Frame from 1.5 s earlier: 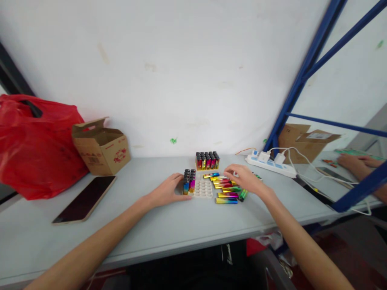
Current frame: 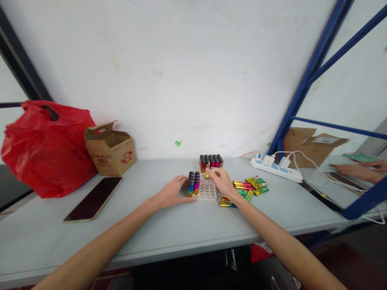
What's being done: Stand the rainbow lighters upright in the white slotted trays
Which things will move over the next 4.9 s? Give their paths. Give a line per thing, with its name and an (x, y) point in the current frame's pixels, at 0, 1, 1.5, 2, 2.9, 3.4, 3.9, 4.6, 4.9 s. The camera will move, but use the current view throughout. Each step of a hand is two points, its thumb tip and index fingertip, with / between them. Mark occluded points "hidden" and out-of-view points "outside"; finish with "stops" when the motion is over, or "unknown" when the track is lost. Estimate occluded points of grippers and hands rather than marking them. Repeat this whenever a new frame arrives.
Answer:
silver and gold lighter: (209, 174) (198, 191) (193, 191) stops
blue and gold lighter: (214, 176) (214, 176) (214, 176) (213, 176) (215, 166) (216, 168) (206, 182) (202, 180) (202, 180)
right hand: (206, 169)/(214, 178) (196, 191)/(202, 193) (216, 174)/(217, 178) (218, 178)/(216, 176) (212, 160)/(209, 160) (210, 168)/(217, 175) (202, 173)/(209, 182) (223, 173)/(220, 174) (258, 179)/(253, 176)

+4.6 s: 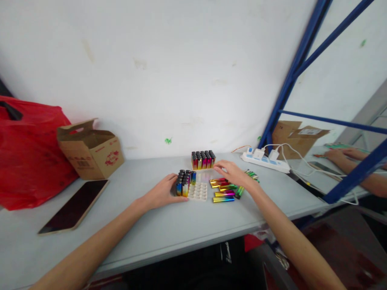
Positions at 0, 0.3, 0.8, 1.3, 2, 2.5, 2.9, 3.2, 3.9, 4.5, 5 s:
green and gold lighter: hidden hidden (236, 173) (223, 154) (205, 165) (206, 169) (195, 181) stops
silver and gold lighter: hidden hidden hidden (233, 170) (233, 170) (233, 170) (233, 170) (233, 170) (234, 169) (217, 150) (202, 166)
right hand: (215, 169)/(212, 171) (249, 173)/(244, 170) (243, 175)/(240, 171) (226, 154)/(225, 155) (198, 163)/(204, 172) (201, 165)/(203, 172) (193, 177)/(199, 182) (190, 181)/(196, 181) (232, 168)/(235, 168) (218, 145)/(215, 151) (198, 164)/(206, 173)

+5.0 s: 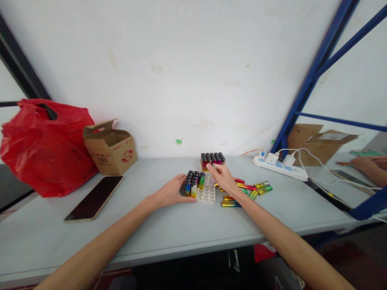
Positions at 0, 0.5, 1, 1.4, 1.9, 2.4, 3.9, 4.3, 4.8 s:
silver and gold lighter: (212, 168) (215, 172) (202, 186) (201, 185) (201, 185) (201, 185) hidden hidden hidden
red and gold lighter: (220, 183) (220, 183) (220, 183) (220, 183) (220, 176) (220, 159) (201, 187) stops
right hand: (208, 166)/(216, 176) (208, 169)/(213, 176) (200, 182)/(209, 189) (212, 173)/(216, 180) (223, 177)/(222, 176) (218, 155)/(219, 159) (200, 187)/(208, 189) (204, 181)/(211, 186) (226, 171)/(226, 170)

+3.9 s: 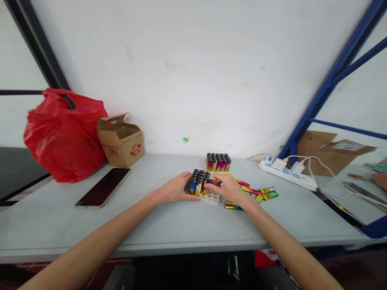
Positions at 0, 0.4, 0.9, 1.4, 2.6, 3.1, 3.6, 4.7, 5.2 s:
red and gold lighter: hidden hidden (238, 170) (228, 166) (230, 171) (216, 183) (206, 187) (200, 189) (200, 189)
red and gold lighter: hidden hidden hidden hidden hidden hidden hidden (240, 165) (224, 173)
right hand: (205, 185)/(213, 188) (209, 181)/(216, 185) (232, 172)/(231, 171) (225, 168)/(226, 166) (222, 166)/(230, 178) (213, 176)/(219, 184) (201, 191)/(209, 192) (236, 165)/(236, 169) (221, 162)/(220, 174)

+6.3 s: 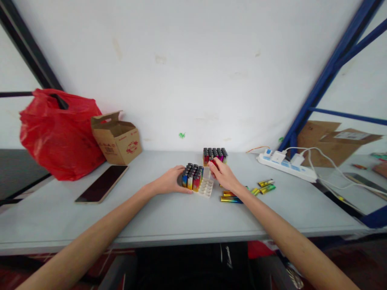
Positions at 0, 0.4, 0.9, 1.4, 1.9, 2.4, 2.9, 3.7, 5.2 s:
pink-red and gold lighter: (228, 184) (228, 184) (228, 184) (225, 172) (221, 159) (219, 162) (217, 165) (205, 176) (205, 176)
green and gold lighter: (238, 188) (238, 188) (238, 188) (238, 188) hidden hidden hidden hidden (217, 169)

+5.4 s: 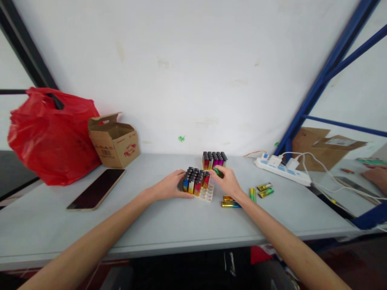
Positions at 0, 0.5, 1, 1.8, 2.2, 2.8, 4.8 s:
green and gold lighter: (218, 172) (215, 181) (207, 185) stops
magenta and gold lighter: (229, 198) (229, 198) (229, 198) (229, 198) (229, 198) (228, 194) (225, 188)
blue and gold lighter: (231, 205) (231, 205) (231, 205) (231, 205) (231, 205) (225, 198) (228, 195)
green and gold lighter: (253, 195) (253, 195) (253, 195) (253, 195) (252, 198) hidden (241, 197)
silver and gold lighter: (264, 187) (264, 187) (264, 187) (264, 187) (255, 185) (242, 181) hidden
right hand: (210, 171)/(218, 179) (210, 175)/(215, 181) (206, 184)/(210, 185) (258, 178)/(254, 176) (248, 188)/(243, 180) (222, 196)/(224, 183) unknown

